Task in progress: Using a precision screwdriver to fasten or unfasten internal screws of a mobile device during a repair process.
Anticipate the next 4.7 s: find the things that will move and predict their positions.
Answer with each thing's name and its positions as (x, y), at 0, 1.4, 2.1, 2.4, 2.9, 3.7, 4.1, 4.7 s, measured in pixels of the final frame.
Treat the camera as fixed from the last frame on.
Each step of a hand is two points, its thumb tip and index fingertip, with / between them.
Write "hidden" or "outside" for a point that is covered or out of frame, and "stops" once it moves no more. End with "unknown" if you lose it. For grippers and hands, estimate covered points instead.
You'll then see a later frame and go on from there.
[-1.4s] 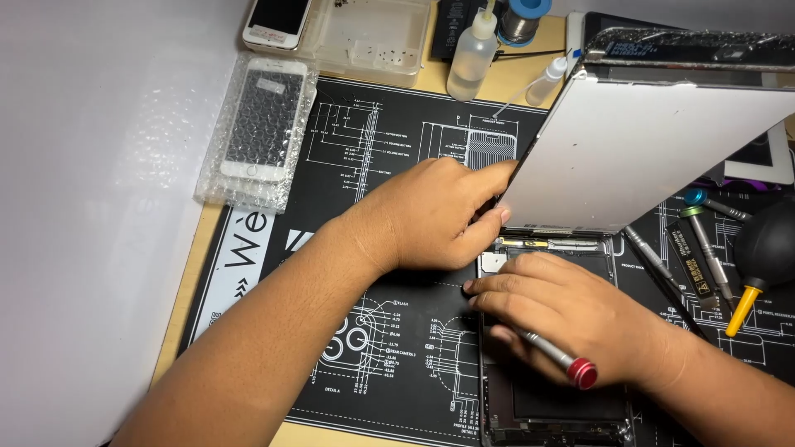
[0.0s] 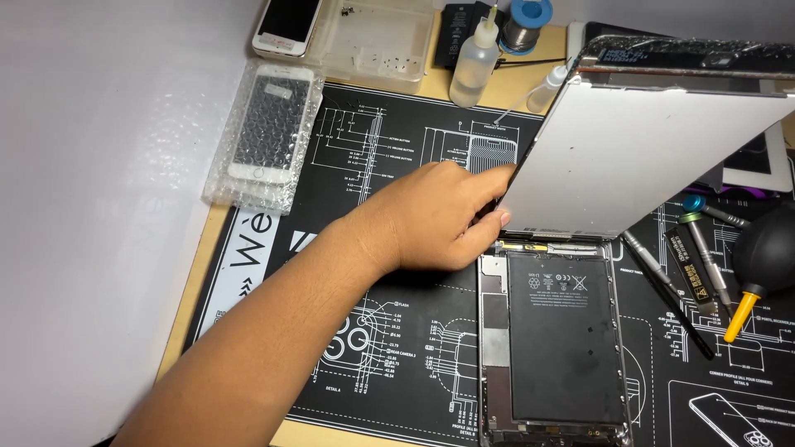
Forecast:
red-capped precision screwdriver: hidden (498, 244) outside outside outside outside (589, 294) (561, 297)
tablet display panel with silver back: (627, 147) (643, 131) (685, 83) (705, 81) (667, 91) (691, 101) (637, 137) (643, 134)
left hand: (503, 214)/(487, 211) (494, 233)/(473, 219) (503, 209)/(508, 193) (505, 211)/(500, 193) (506, 214)/(512, 193) (505, 210)/(493, 202) (509, 211)/(521, 196) (512, 206)/(507, 200)
right hand: (742, 277)/(728, 280) (470, 276)/(450, 270) outside outside (411, 3)/outside outside/(389, 41) (576, 287)/(587, 271) (551, 312)/(624, 274)

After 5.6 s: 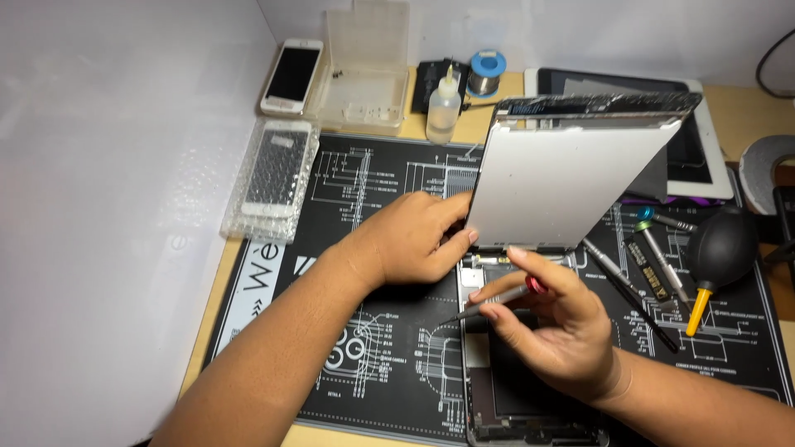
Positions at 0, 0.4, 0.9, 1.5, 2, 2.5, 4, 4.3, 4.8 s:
red-capped precision screwdriver: (493, 303) (500, 282) (491, 278) (498, 279) (495, 283) (497, 278) (490, 284) stops
right hand: (490, 312)/(512, 249) (490, 289)/(509, 229) (485, 280)/(501, 229) (501, 277)/(517, 211) (506, 285)/(514, 220) (506, 275)/(517, 218) (502, 279)/(504, 223) (502, 278)/(503, 223) (487, 286)/(496, 229)

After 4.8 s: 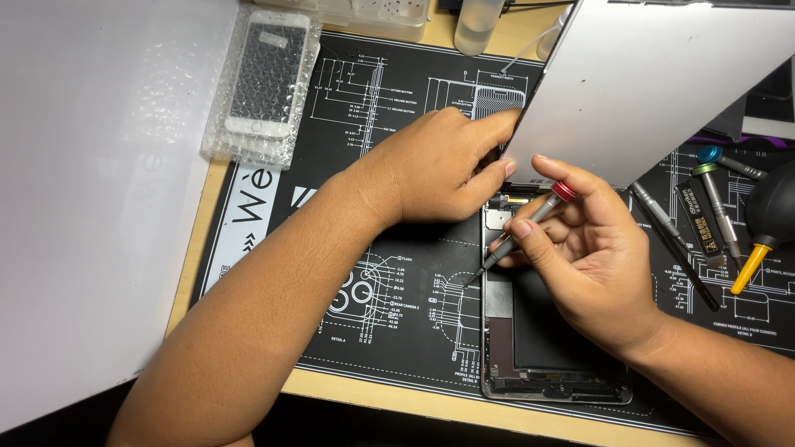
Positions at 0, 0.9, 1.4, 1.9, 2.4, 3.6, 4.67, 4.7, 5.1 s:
red-capped precision screwdriver: (519, 233) (533, 228) (533, 230) (518, 234) (516, 234) (518, 259) (517, 258) (517, 258) (527, 252)
tablet display panel with silver back: (634, 82) (632, 81) (628, 86) (622, 99) stops
right hand: (520, 231)/(537, 164) (538, 215)/(563, 153) (526, 223)/(559, 161) (522, 235)/(550, 165) (530, 232)/(551, 162) (522, 267)/(547, 209) (519, 268)/(538, 223) (519, 266)/(539, 223) (521, 261)/(562, 198)

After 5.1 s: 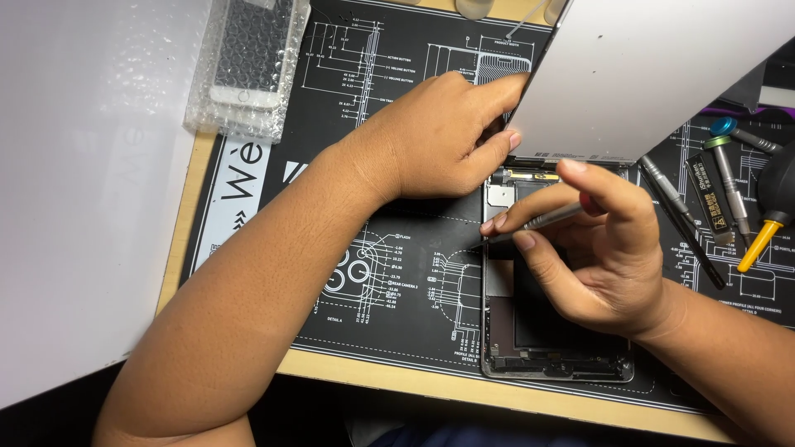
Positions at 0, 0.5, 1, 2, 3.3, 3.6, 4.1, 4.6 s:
red-capped precision screwdriver: (532, 226) (523, 213) (509, 217) (511, 211) (512, 225) (519, 223) (511, 220) (522, 222)
right hand: (524, 237)/(572, 167) (508, 222)/(552, 143) (495, 222)/(528, 150) (501, 224)/(533, 145) (499, 242)/(520, 149) (504, 231)/(531, 141) (506, 230)/(533, 140) (514, 226)/(536, 140)

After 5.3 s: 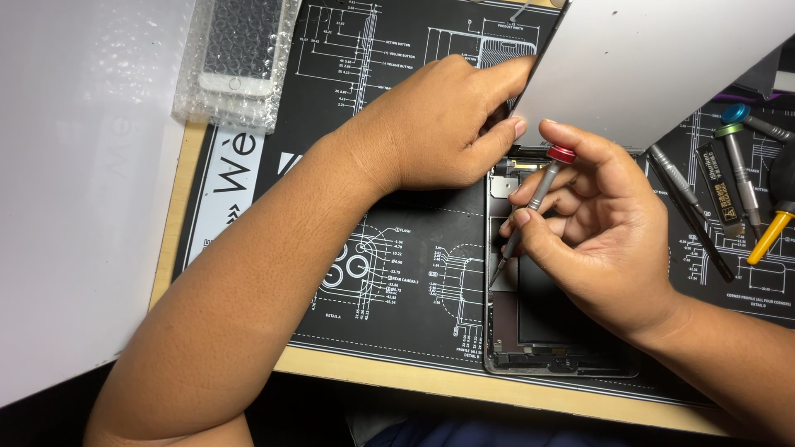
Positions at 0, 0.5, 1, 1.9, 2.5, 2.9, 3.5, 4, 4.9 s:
red-capped precision screwdriver: (528, 215) (533, 213) (528, 209) (517, 208) (607, 236) (579, 163) (557, 142) (553, 141) (541, 144)
tablet display panel with silver back: (645, 43) (647, 43) (646, 42) (648, 41) (653, 43) (657, 32) (661, 20) stops
right hand: (517, 216)/(546, 130) (515, 213)/(551, 130) (507, 213)/(549, 128) (499, 218)/(540, 132) (563, 233)/(705, 175) (543, 169)/(647, 113) (524, 154)/(605, 90) (521, 152)/(600, 84) (528, 139)/(564, 97)

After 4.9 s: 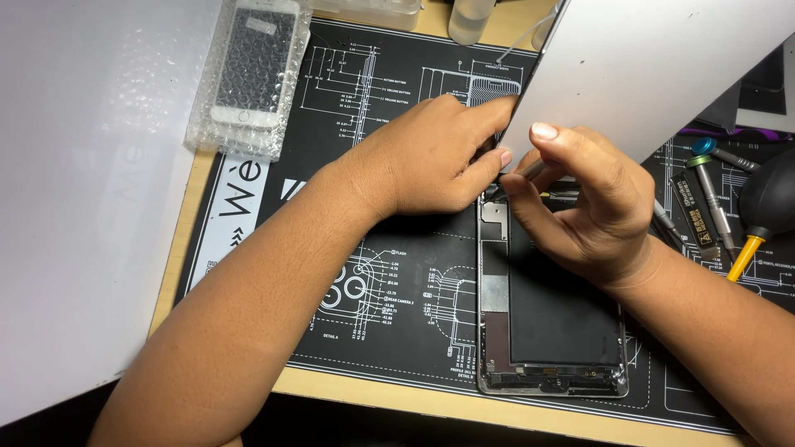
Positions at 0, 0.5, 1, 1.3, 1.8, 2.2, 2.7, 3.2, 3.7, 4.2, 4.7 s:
red-capped precision screwdriver: (524, 175) (525, 175) (526, 170) (526, 169) (526, 174) (527, 174) (526, 172) (530, 172) (528, 172) (531, 188) (538, 253)
right hand: (512, 170)/(542, 135) (510, 165)/(543, 129) (521, 169)/(546, 127) (526, 166)/(546, 126) (522, 164)/(542, 136) (518, 166)/(543, 137) (514, 171)/(539, 140) (515, 172)/(545, 132) (516, 171)/(543, 134) (522, 190)/(555, 159) (528, 247)/(501, 210)

